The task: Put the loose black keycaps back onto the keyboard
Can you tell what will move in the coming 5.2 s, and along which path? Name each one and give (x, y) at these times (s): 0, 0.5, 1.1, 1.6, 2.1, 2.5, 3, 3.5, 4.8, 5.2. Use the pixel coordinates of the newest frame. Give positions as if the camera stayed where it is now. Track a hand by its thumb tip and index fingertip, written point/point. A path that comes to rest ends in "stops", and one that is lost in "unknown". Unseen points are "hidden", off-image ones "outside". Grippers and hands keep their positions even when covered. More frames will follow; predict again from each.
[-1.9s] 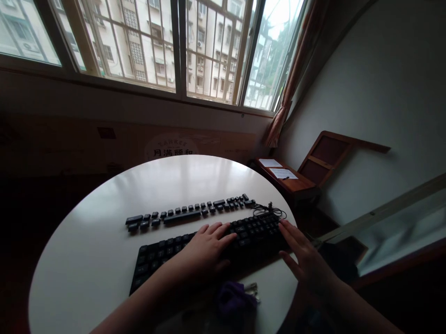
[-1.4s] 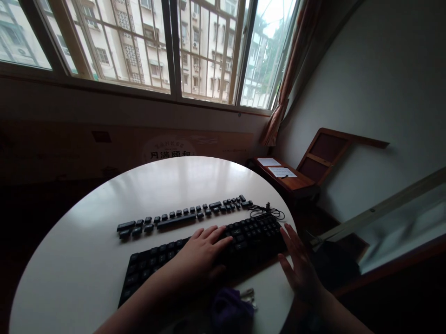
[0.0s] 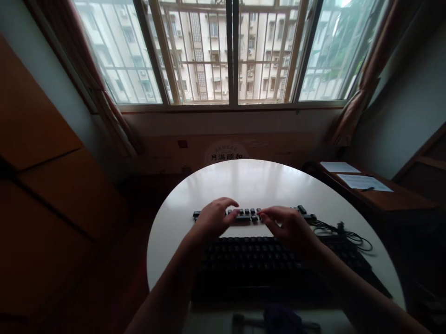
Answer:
wide black keycap: (197, 214) (197, 214) (199, 214) (199, 207) (196, 204) (197, 247) (209, 280) stops
left hand: (238, 212)/(238, 208) (192, 213)/(198, 208) (197, 212)/(199, 211) (200, 205)/(196, 202) (197, 203)/(193, 200) (192, 247)/(195, 239) (196, 286)/(208, 272) (199, 286)/(210, 272) stops
right hand: (263, 215)/(258, 215) (263, 236)/(256, 237) (262, 238)/(254, 238) (263, 238)/(256, 238) (269, 234)/(261, 234) (271, 234)/(263, 234) (270, 234)/(262, 235) stops

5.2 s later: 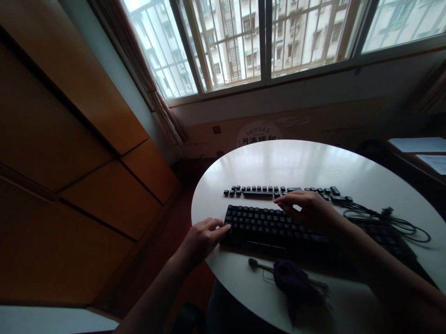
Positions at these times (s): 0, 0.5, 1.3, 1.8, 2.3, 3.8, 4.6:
left hand: (223, 232)/(232, 227) (219, 230)/(222, 225) (222, 232)/(230, 227) (217, 232)/(231, 225) (215, 235)/(230, 227) (220, 188)/(220, 185) (236, 185)/(234, 186)

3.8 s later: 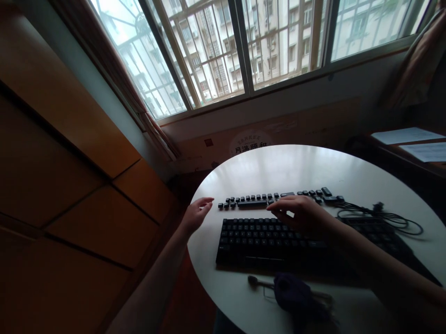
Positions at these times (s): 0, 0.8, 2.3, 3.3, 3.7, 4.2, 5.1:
small black keycap: (228, 199) (226, 198) (245, 219) (257, 230) (257, 229) (221, 233) (233, 243)
left hand: (214, 203)/(214, 199) (230, 197)/(228, 198) (249, 227)/(250, 219) (260, 236)/(257, 227) (261, 238)/(256, 228) (222, 238)/(223, 231) (233, 250)/(236, 244)
right hand: (275, 213)/(267, 213) (273, 215)/(265, 214) (269, 226)/(260, 225) (268, 231)/(260, 232) (268, 231)/(260, 234) (269, 231)/(260, 233) (271, 230)/(262, 230)

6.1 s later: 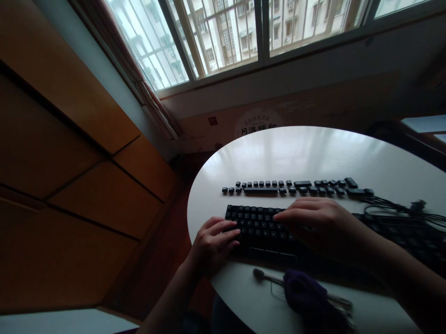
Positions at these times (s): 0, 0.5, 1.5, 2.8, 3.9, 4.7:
small black keycap: (238, 184) (238, 184) (238, 184) (238, 184) (237, 183) (266, 186)
left hand: (236, 240)/(240, 232) (233, 248)/(243, 235) (232, 258)/(240, 246) (227, 188)/(230, 188) (239, 183)/(239, 183) (264, 191)/(268, 180)
right hand: (288, 225)/(276, 224) (286, 226)/(275, 225) (287, 221)/(275, 220) (284, 219)/(273, 219) (283, 216)/(272, 215) (284, 212)/(273, 204)

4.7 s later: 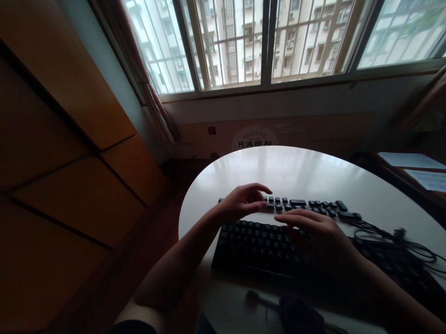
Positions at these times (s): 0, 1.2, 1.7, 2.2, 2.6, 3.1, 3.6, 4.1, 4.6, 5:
small black keycap: (268, 202) (273, 225) (246, 259) (243, 260) (241, 257) stops
small black keycap: (241, 199) (241, 199) (241, 199) (241, 199) (241, 199) (241, 199) (241, 199) (240, 199) (244, 202) (252, 255)
left hand: (267, 207)/(270, 196) (268, 206)/(276, 206) (206, 160)/(219, 172) (212, 163)/(219, 173) (214, 166)/(221, 175) (213, 167)/(219, 175) (213, 168)/(218, 176) (214, 169)/(218, 176) stops
right hand: (285, 230)/(275, 221) (278, 231)/(275, 224) (248, 262)/(243, 265) (245, 261)/(240, 263) (244, 267)/(243, 267) (247, 268)/(242, 264) (248, 211)/(242, 211) (242, 199)/(238, 201) (246, 205)/(243, 205) (254, 257)/(251, 262)

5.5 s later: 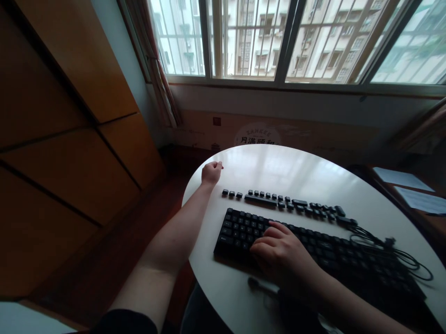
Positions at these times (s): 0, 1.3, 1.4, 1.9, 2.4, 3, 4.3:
small black keycap: (250, 192) (250, 192) (250, 192) (250, 192) (250, 192) (251, 188) (261, 249)
right hand: (257, 249)/(254, 260) (268, 247)/(253, 248) (269, 250)/(254, 251) (268, 251)/(253, 254) (254, 190)/(248, 192) (253, 191)/(249, 191) (263, 250)/(264, 263)

